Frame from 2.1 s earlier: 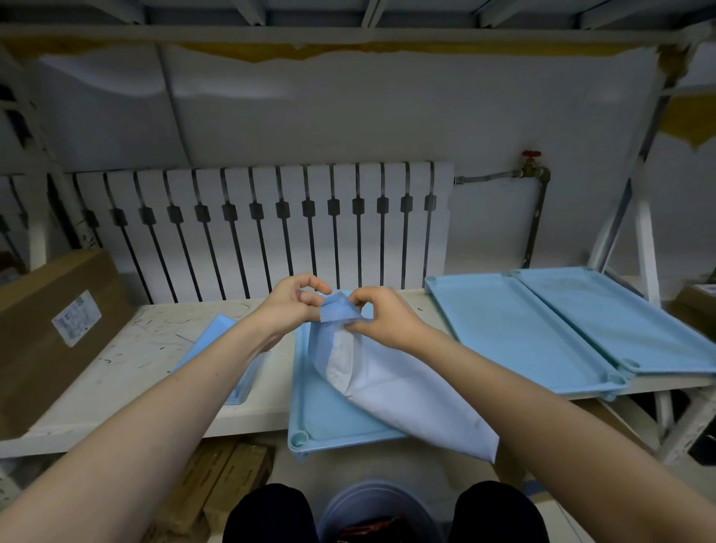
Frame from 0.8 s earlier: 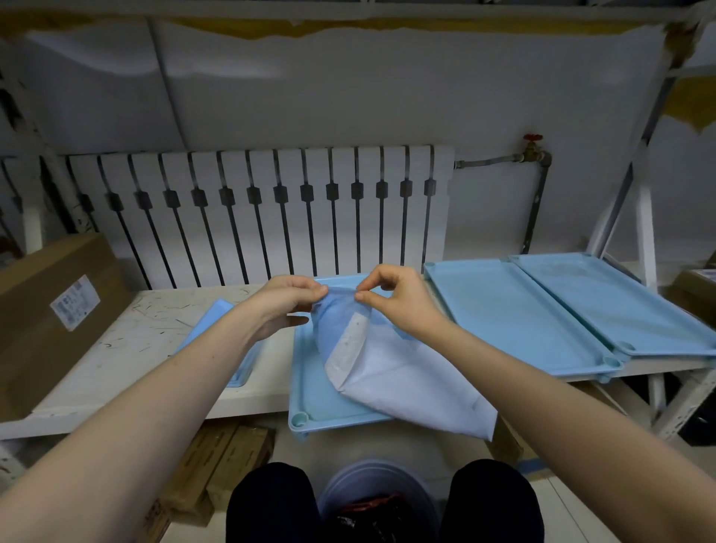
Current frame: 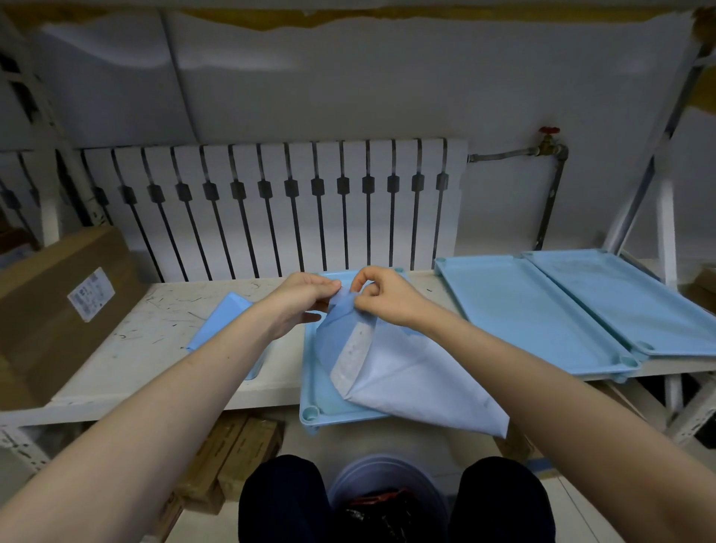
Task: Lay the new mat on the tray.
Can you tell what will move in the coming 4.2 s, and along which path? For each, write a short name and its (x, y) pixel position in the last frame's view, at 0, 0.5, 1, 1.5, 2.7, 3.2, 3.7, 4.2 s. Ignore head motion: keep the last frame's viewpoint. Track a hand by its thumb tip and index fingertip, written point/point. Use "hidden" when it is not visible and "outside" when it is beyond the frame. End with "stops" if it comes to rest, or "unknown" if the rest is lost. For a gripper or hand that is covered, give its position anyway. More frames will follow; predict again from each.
white and blue absorbent mat: (401, 367) (400, 367) (407, 367) (407, 367) (371, 277) (387, 299) (373, 368) (357, 361)
left hand: (342, 285)/(344, 296) (343, 279)/(346, 296) (354, 315)/(357, 290) (364, 312)/(349, 306) (252, 130)/(254, 148) (238, 143)/(226, 153) (336, 263)/(334, 235) (324, 220)/(320, 229)
right hand: (361, 301)/(355, 297) (343, 294)/(350, 304) (347, 295)/(356, 290) (341, 297)/(351, 287) (473, 165)/(482, 182) (473, 145)/(474, 159) (381, 255)/(383, 268) (381, 274)/(391, 289)

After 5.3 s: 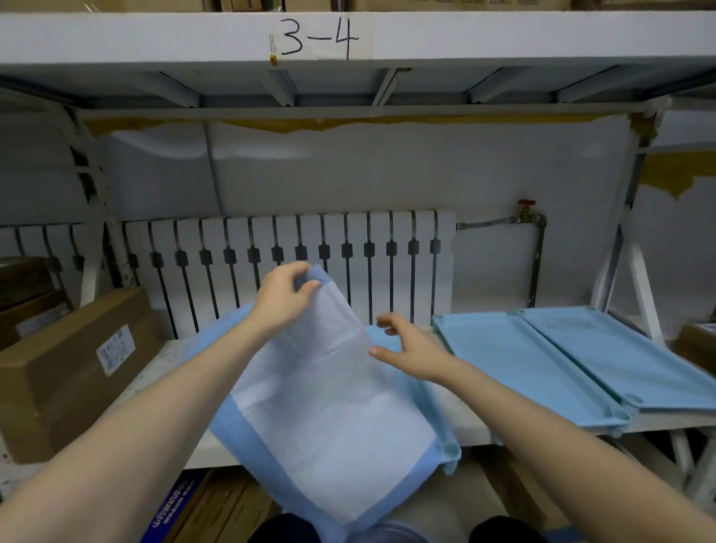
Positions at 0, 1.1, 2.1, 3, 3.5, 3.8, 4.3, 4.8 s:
white and blue absorbent mat: (322, 403) (378, 388) (363, 398) (365, 396) (367, 389) (369, 384) (370, 394) (371, 393)
left hand: (315, 279)/(309, 287) (323, 321)/(314, 317) (312, 348)/(309, 343) (308, 382)/(299, 371) (316, 431)/(300, 413) (311, 416)/(295, 403) (322, 403)/(317, 388) (309, 396)/(303, 374)
right hand: (369, 349)/(376, 322) (428, 329)/(426, 336) (403, 341)/(396, 333) (410, 379)/(405, 376) (437, 424)/(431, 422) (445, 403)/(437, 393) (435, 393)/(432, 382) (438, 392)/(430, 393)

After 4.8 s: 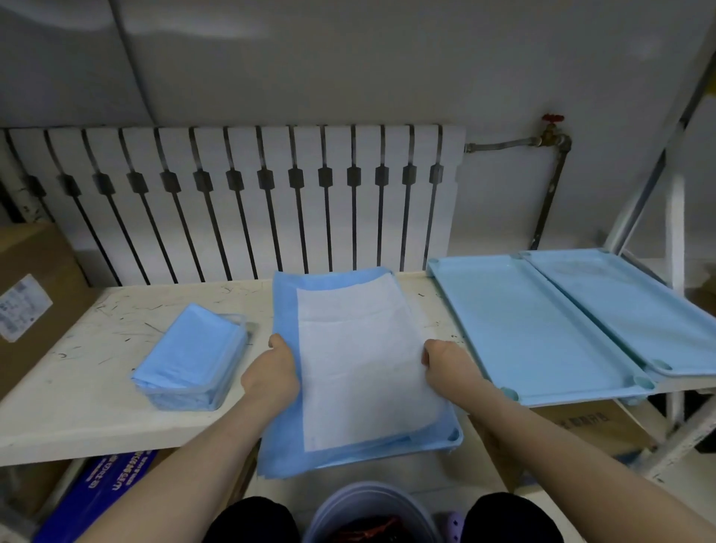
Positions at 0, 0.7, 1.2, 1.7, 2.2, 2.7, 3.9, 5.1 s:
left hand: (278, 368)/(270, 340) (321, 353)/(323, 333) (317, 328)/(314, 316) (332, 311)/(323, 304) (327, 326)/(323, 320) (316, 381)/(315, 374) (295, 433)/(304, 406) (320, 384)/(325, 368)
right hand: (436, 362)/(428, 363) (397, 357)/(388, 338) (382, 324)/(379, 316) (368, 306)/(367, 299) (354, 317)/(347, 308) (388, 374)/(383, 367) (429, 437)/(414, 428) (409, 383)/(405, 376)

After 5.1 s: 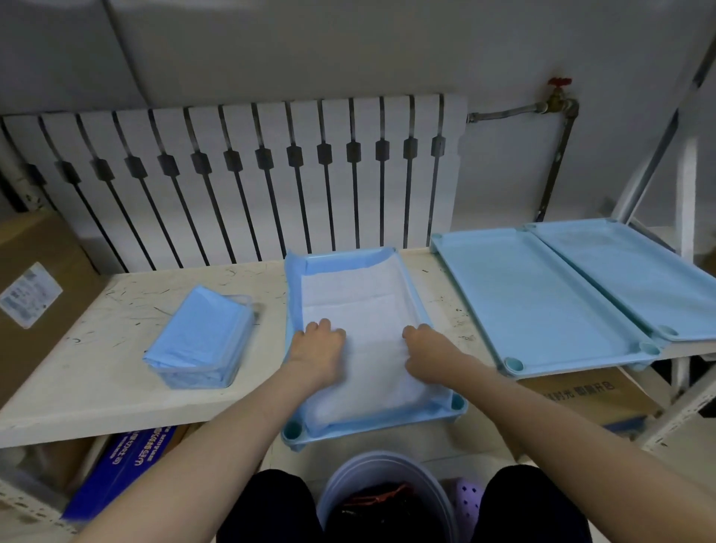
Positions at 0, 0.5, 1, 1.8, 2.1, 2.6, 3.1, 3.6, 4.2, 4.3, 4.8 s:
left hand: (328, 357)/(332, 341) (339, 316)/(341, 301) (334, 304)/(331, 291) (339, 313)/(336, 301) (337, 363)/(338, 347) (320, 375)/(322, 373) (338, 402)/(309, 413) (338, 378)/(321, 383) (319, 332)/(320, 322) (321, 339)/(316, 322) (320, 348)/(323, 335)
right hand: (415, 353)/(411, 347) (389, 312)/(385, 306) (383, 280)/(384, 270) (367, 316)/(362, 300) (384, 361)/(372, 348) (385, 384)/(402, 392) (435, 407)/(427, 398) (396, 365)/(406, 367) (365, 323)/(355, 308) (361, 320)/(356, 301) (387, 353)/(374, 337)

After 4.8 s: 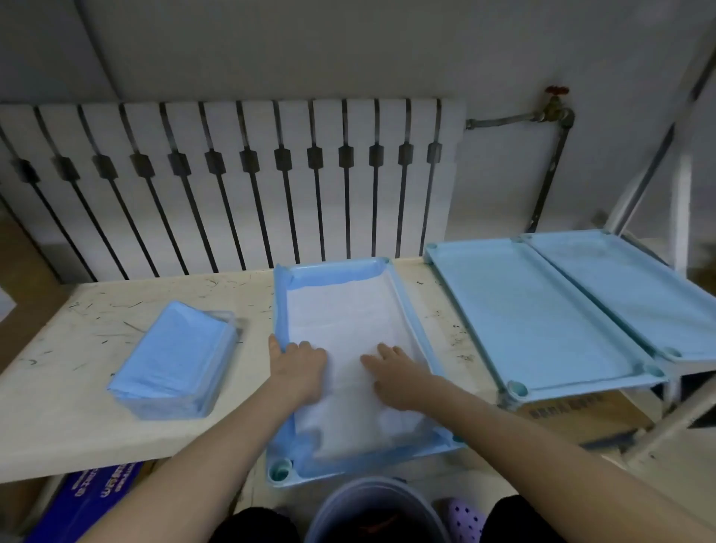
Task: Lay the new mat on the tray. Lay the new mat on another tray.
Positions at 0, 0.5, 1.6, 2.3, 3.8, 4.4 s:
white and blue absorbent mat: (352, 358) (355, 368) (371, 357) (431, 354) (511, 326) (538, 325)
light blue plastic tray: (354, 360) (354, 360) (372, 360) (435, 358) (512, 330) (539, 328)
light blue plastic tray: (529, 315) (529, 315) (541, 311) (518, 276) (354, 330) (359, 360)
left hand: (310, 375)/(314, 359) (296, 440)/(291, 452) (291, 415)/(286, 401) (392, 355)/(370, 345) (284, 395)/(284, 393) (281, 415)/(282, 406)
right hand: (384, 378)/(369, 359) (418, 422)/(436, 444) (571, 381)/(575, 382) (563, 351)/(571, 356) (491, 399)/(493, 385) (472, 388)/(453, 360)

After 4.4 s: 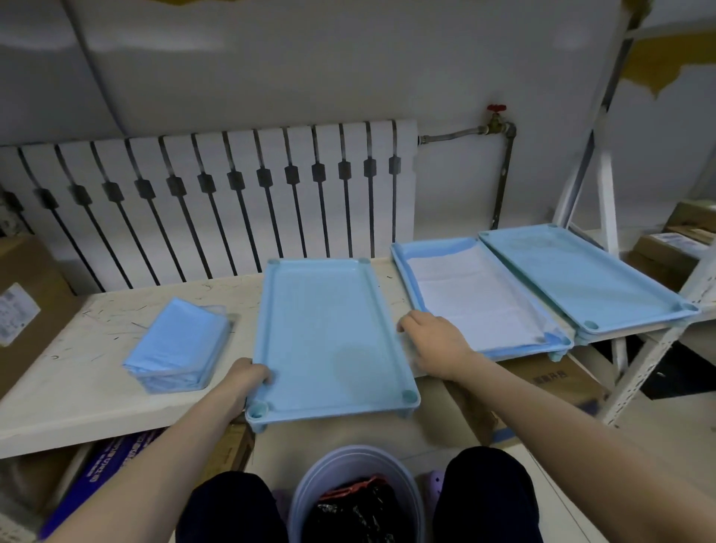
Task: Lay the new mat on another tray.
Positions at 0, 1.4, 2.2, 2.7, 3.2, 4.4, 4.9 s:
light blue plastic tray: (329, 336) (301, 351) stops
blue absorbent mat: (176, 338) (206, 292) (320, 310) (323, 311) (311, 328) (318, 399) (321, 408)
left hand: (265, 380)/(266, 374) (175, 306)/(169, 293) (280, 297)/(299, 311) (277, 327)/(259, 318) (237, 348)/(239, 329) (238, 397)/(257, 409) (277, 362)/(274, 353)
right hand: (415, 346)/(401, 326) (323, 365)/(311, 366) (321, 317)/(322, 322) (356, 292)/(348, 288) (365, 288)/(358, 286) (396, 320)/(371, 316) (354, 276)/(354, 278)

